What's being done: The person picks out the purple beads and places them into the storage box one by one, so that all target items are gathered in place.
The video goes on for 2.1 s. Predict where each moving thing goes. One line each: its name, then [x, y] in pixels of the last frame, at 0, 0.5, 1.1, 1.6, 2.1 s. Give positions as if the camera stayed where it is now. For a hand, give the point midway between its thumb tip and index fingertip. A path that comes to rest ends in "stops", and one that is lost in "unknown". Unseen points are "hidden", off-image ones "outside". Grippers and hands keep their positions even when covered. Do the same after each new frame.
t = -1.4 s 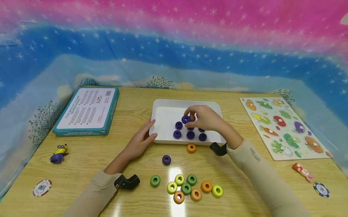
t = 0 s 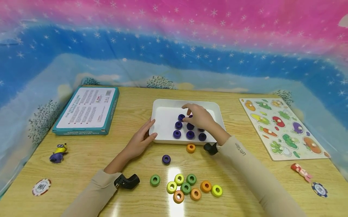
purple ring bead: [166, 160] [166, 160] [166, 159] [168, 148] hidden
right hand: [183, 115] [176, 148] [168, 162] [169, 148] unknown

